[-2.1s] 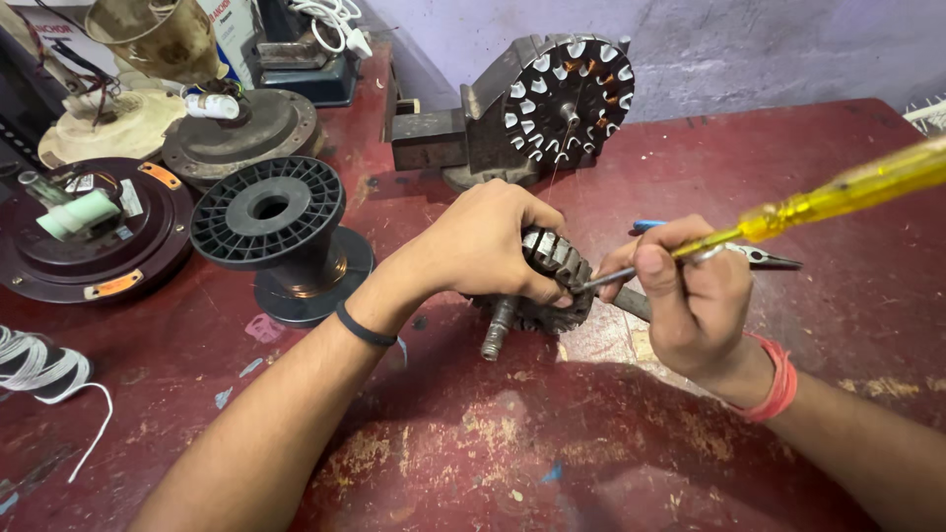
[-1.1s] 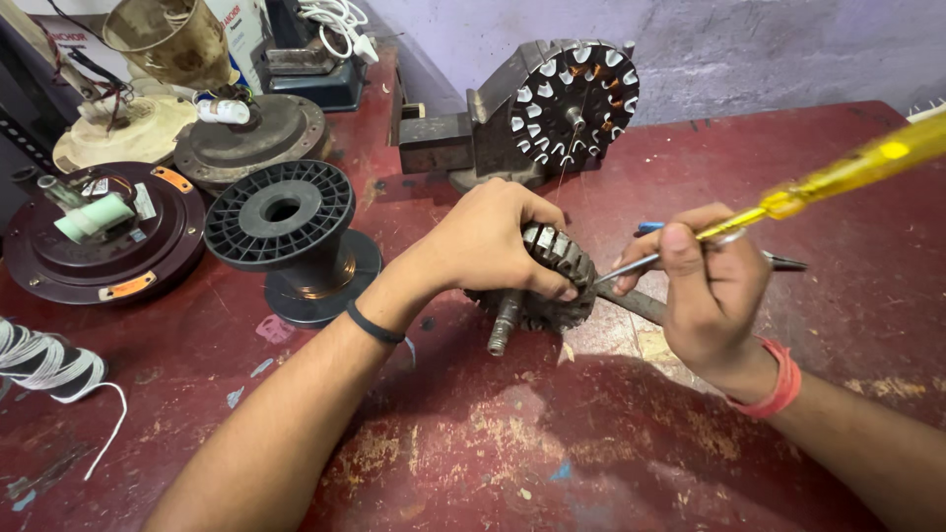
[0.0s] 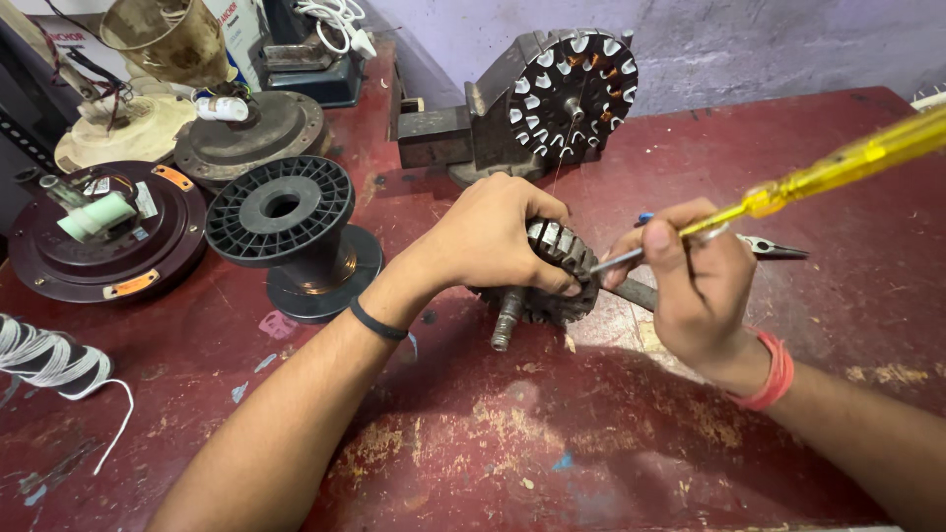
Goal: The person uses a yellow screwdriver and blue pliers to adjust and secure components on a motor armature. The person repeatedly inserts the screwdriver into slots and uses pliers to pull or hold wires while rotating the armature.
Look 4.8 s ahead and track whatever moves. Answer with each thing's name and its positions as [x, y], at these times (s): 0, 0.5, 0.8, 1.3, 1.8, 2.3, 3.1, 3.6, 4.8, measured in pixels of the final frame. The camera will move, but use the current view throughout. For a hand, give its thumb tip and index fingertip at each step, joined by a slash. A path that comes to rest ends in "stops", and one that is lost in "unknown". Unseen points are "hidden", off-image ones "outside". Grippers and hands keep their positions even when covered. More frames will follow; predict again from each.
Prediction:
yellow screwdriver: [766, 199] [772, 205] [772, 205] [773, 208] [768, 196] [769, 185] [768, 175] [761, 173] [665, 159]
left hand: [565, 290]/[554, 254] [570, 293]/[554, 255] [571, 289]/[554, 252] [570, 289]/[551, 253] [570, 291]/[552, 252] [573, 286]/[557, 251] [571, 284]/[557, 249] [570, 285]/[557, 249] [584, 303]/[589, 245]
right hand: [660, 227]/[649, 239] [661, 229]/[653, 237] [663, 232]/[653, 240] [659, 228]/[657, 232] [658, 223]/[652, 238] [660, 215]/[654, 231] [663, 212]/[657, 225] [662, 211]/[652, 225] [644, 189]/[623, 207]

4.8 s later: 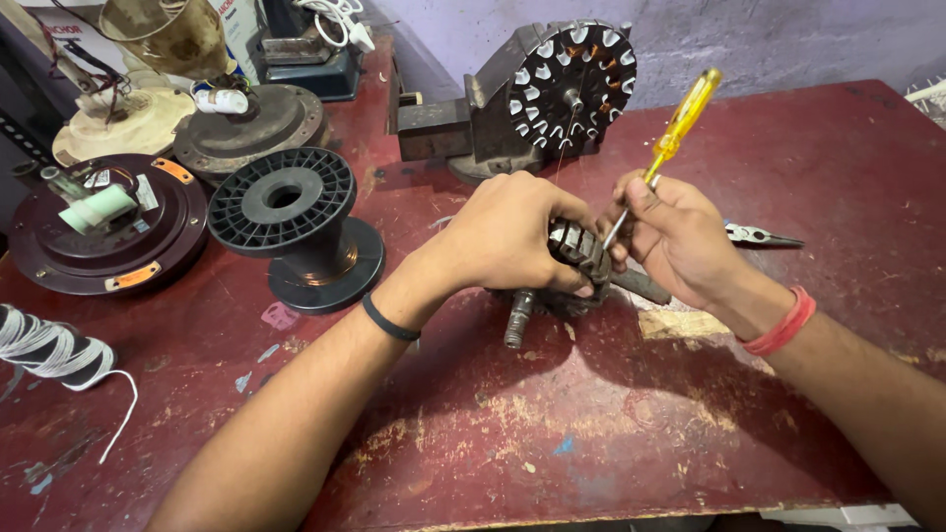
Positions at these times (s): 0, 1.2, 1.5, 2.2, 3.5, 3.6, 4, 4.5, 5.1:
yellow screwdriver: [664, 151] [639, 146] [637, 138] [641, 143] [621, 158] [637, 150] [631, 151] [645, 152] [686, 180]
slotted metal motor armature with shaft: [559, 263] [561, 263] [564, 266] [561, 264] [560, 265] [560, 265] [558, 266] [557, 264] [538, 253]
left hand: [585, 292]/[590, 235] [588, 292]/[583, 244] [591, 295]/[584, 249] [587, 293]/[583, 243] [587, 292]/[580, 244] [585, 293]/[578, 246] [586, 296]/[581, 247] [580, 291]/[578, 245] [554, 275]/[557, 208]
right hand: [643, 181]/[622, 199] [629, 191]/[614, 208] [621, 193]/[612, 199] [620, 186]/[611, 194] [614, 205]/[600, 212] [619, 194]/[611, 208] [618, 201]/[606, 207] [623, 196]/[611, 203] [635, 206]/[628, 201]

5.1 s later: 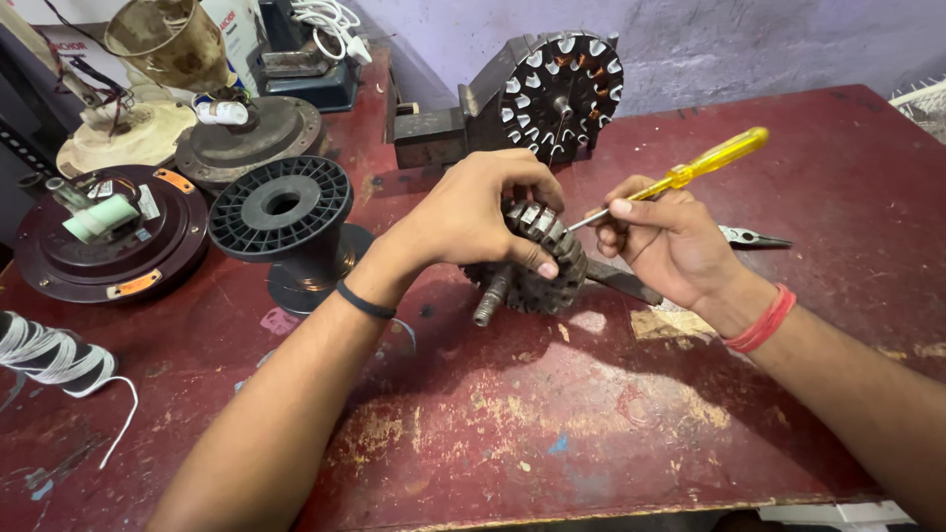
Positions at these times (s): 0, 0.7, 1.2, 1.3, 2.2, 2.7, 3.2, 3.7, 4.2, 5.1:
yellow screwdriver: [674, 179] [703, 255] [684, 294] [678, 290] [685, 251] [677, 240] [658, 193] [649, 178] [653, 175] [630, 175]
slotted metal motor armature with shaft: [529, 254] [517, 231] [519, 230] [517, 229] [517, 236] [519, 234] [534, 249] [538, 261] [542, 260] [550, 260]
left hand: [545, 275]/[547, 209] [539, 299]/[542, 168] [543, 287]/[546, 177] [537, 285]/[544, 183] [530, 295]/[545, 195] [540, 289]/[542, 188] [548, 286]/[531, 194] [549, 286]/[552, 239] [563, 280]/[558, 239] [577, 285]/[547, 243]
right hand: [625, 206]/[618, 201] [593, 260]/[594, 246] [588, 258]/[588, 253] [582, 256]/[585, 251] [586, 248]/[582, 235] [594, 241]/[590, 224] [622, 200]/[606, 206] [624, 192]/[606, 202] [622, 195]/[611, 200] [616, 205]/[602, 208]

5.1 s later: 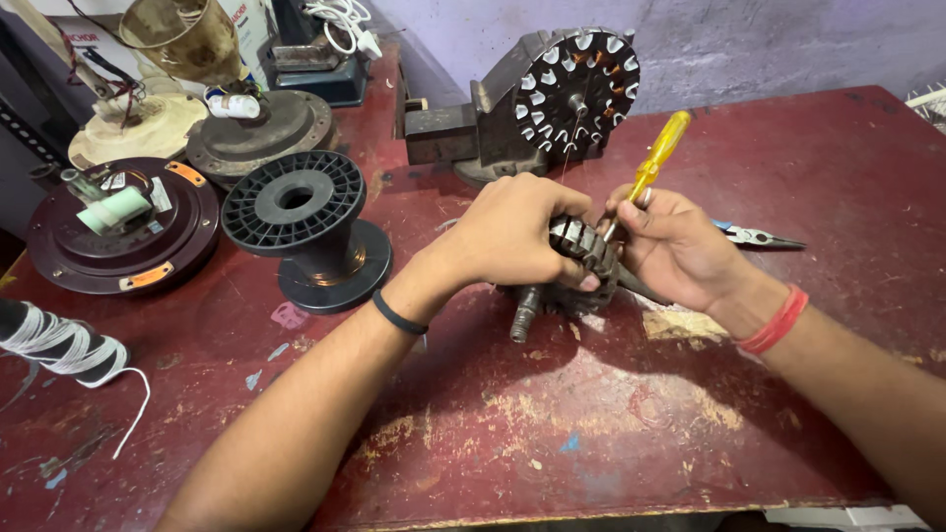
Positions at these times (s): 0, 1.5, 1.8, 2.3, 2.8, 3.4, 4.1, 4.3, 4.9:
yellow screwdriver: [645, 176] [770, 159] [759, 139] [771, 147] [761, 150] [757, 118] [756, 114] [754, 123] [716, 121]
left hand: [590, 286]/[561, 242] [586, 281]/[587, 244] [585, 278]/[581, 247] [586, 281]/[579, 249] [587, 282]/[585, 248] [590, 276]/[579, 241] stops
right hand: [629, 206]/[615, 209] [674, 214]/[683, 198] [673, 206]/[680, 189] [676, 211]/[683, 193] [667, 206]/[674, 197] [662, 193]/[681, 173] [651, 193]/[667, 170] [642, 201]/[668, 176] [638, 194]/[650, 180]

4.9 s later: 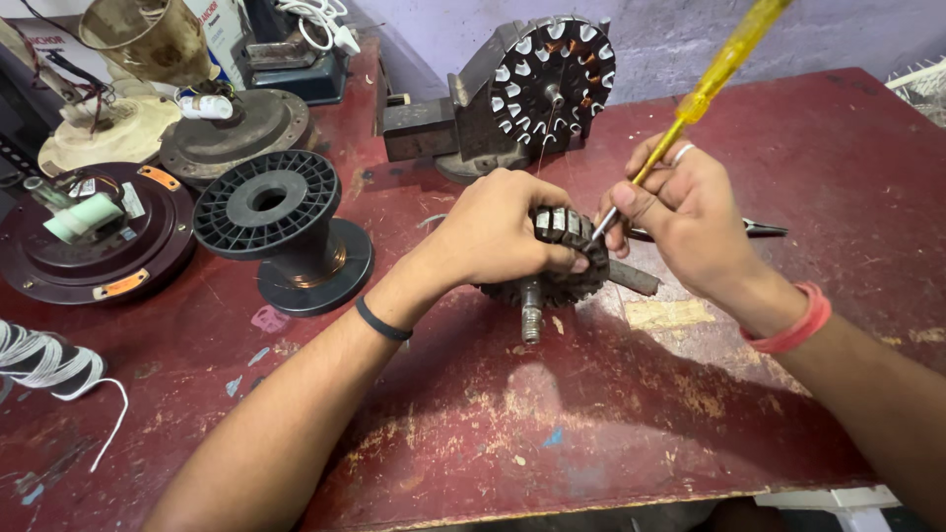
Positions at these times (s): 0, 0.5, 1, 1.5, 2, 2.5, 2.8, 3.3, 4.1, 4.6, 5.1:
yellow screwdriver: [692, 109] [731, 126] [734, 98] [721, 87] [680, 117] [646, 125] [628, 131] [607, 147] [610, 148] [602, 143] [610, 141]
slotted metal motor armature with shaft: [547, 257] [542, 255] [543, 258] [549, 260] [525, 270] stops
left hand: [576, 267]/[565, 233] [573, 265]/[563, 227] [568, 271]/[578, 226] [583, 265]/[572, 227] [559, 281]/[557, 240] [565, 293]/[571, 242] [566, 292]/[551, 247] [560, 292]/[562, 248] stops
right hand: [618, 185]/[629, 171] [621, 178]/[632, 173] [653, 159]/[662, 146] [655, 152]/[640, 143] [630, 170]/[616, 164] [614, 178]/[599, 173] [604, 187]/[591, 181] [594, 197]/[575, 194] [594, 211]/[577, 199] stops

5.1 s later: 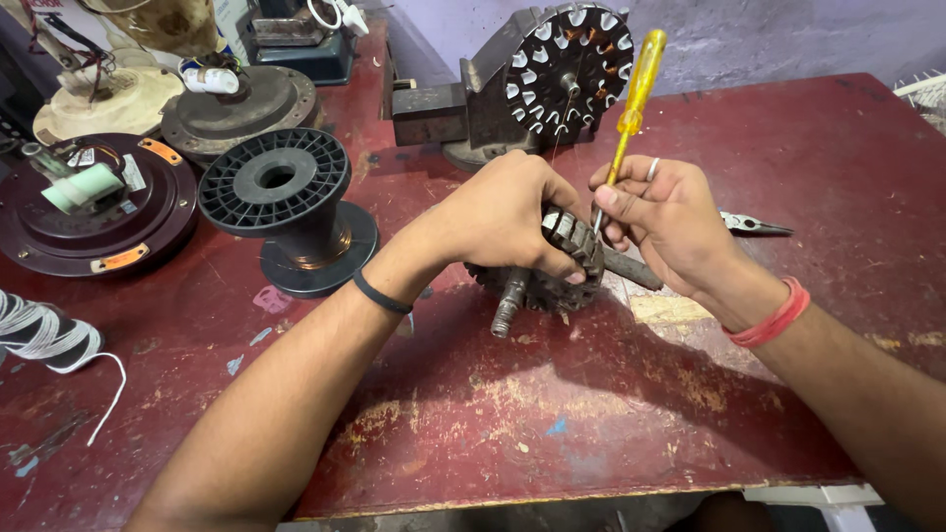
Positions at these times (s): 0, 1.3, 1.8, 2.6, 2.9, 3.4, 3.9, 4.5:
yellow screwdriver: [628, 127] [802, 139] [740, 234] [663, 271] [683, 281] [695, 246] [653, 287] [645, 303]
slotted metal motor armature with shaft: [541, 259] [528, 247] [531, 246] [528, 246] stops
left hand: [572, 279]/[576, 237] [562, 244]/[553, 211] [573, 237]/[566, 199] [568, 225]/[550, 201] [569, 226]/[546, 201] [569, 226]/[553, 186] [569, 229]/[562, 199] [569, 228]/[552, 204]
right hand: [604, 193]/[595, 185] [692, 180]/[674, 170] [645, 218]/[643, 210] [601, 234]/[598, 221] [610, 231]/[608, 229] [608, 221]/[604, 208] [592, 239]/[596, 224] [582, 253]/[593, 234]

